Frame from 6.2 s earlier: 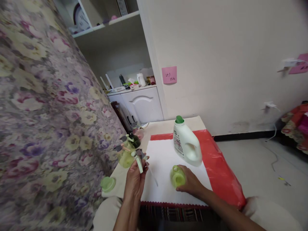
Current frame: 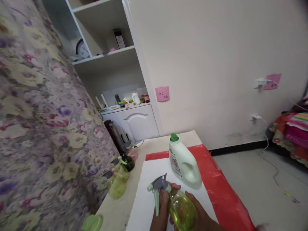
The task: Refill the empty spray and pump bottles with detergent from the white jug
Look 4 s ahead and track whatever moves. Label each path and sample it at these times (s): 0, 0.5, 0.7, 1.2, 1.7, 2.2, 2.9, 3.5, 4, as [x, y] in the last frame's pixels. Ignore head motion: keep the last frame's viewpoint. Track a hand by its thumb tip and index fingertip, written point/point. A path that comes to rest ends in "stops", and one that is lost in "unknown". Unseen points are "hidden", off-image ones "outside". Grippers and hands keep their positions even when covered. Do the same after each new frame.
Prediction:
yellow-green translucent bottle: [183, 210] [188, 213] [185, 210] [177, 203] [183, 211] [178, 203] [180, 210] [182, 215] [179, 212]
gray spray head with green trigger: hidden [167, 187] [169, 187] [158, 185] [167, 185] [162, 184] [166, 188] [168, 188] [162, 186]
right hand: [186, 190]/[171, 208] [180, 190]/[168, 200] unknown

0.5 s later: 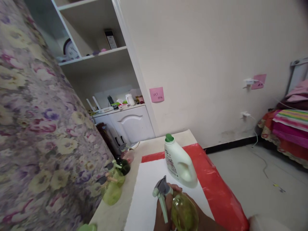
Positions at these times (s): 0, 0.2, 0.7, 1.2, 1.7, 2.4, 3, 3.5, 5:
yellow-green translucent bottle: [185, 214] [181, 211] [173, 205] [179, 211] [175, 204] [177, 211] [178, 216] [176, 214] [174, 213]
gray spray head with green trigger: [162, 189] [165, 189] [153, 187] [163, 187] [157, 186] [161, 190] [164, 190] [158, 188] [157, 188]
left hand: [172, 191]/[177, 186] [174, 192]/[179, 190] [161, 186]/[164, 186] [169, 191]/[172, 187] [164, 188]/[165, 185] [167, 195]/[169, 187] [169, 191]/[174, 188] [162, 191]/[166, 184] [166, 196]/[165, 185]

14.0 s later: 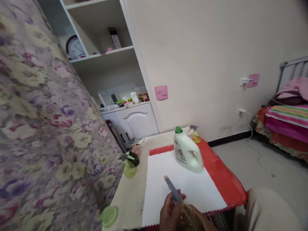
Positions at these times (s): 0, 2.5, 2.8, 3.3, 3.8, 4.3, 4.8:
yellow-green translucent bottle: [190, 220] hidden [188, 225] [187, 227] [189, 214] [183, 191] [179, 187]
gray spray head with peach trigger: [172, 189] [176, 189] [176, 188] [163, 185] [137, 170] [149, 170] [154, 176]
left hand: [179, 200]/[181, 195] [179, 207]/[181, 194] [175, 205]/[182, 199] [170, 193]/[167, 185] [144, 176]/[141, 167] [155, 173]/[151, 175] [157, 181]/[155, 178]

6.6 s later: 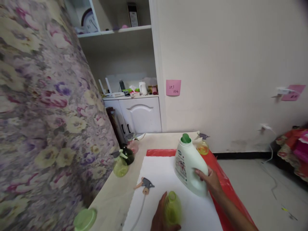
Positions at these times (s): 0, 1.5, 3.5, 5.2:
yellow-green translucent bottle: [172, 210] [171, 209] [167, 213] [168, 214]
white detergent jug with green spout: [191, 167] [231, 218] [233, 218] hidden
left hand: [178, 226]/[166, 193] [169, 211]/[166, 192] [173, 198]/[178, 194] [173, 198]/[178, 195]
right hand: [196, 170]/[198, 169] [232, 216]/[236, 210] [227, 212]/[213, 185] unknown

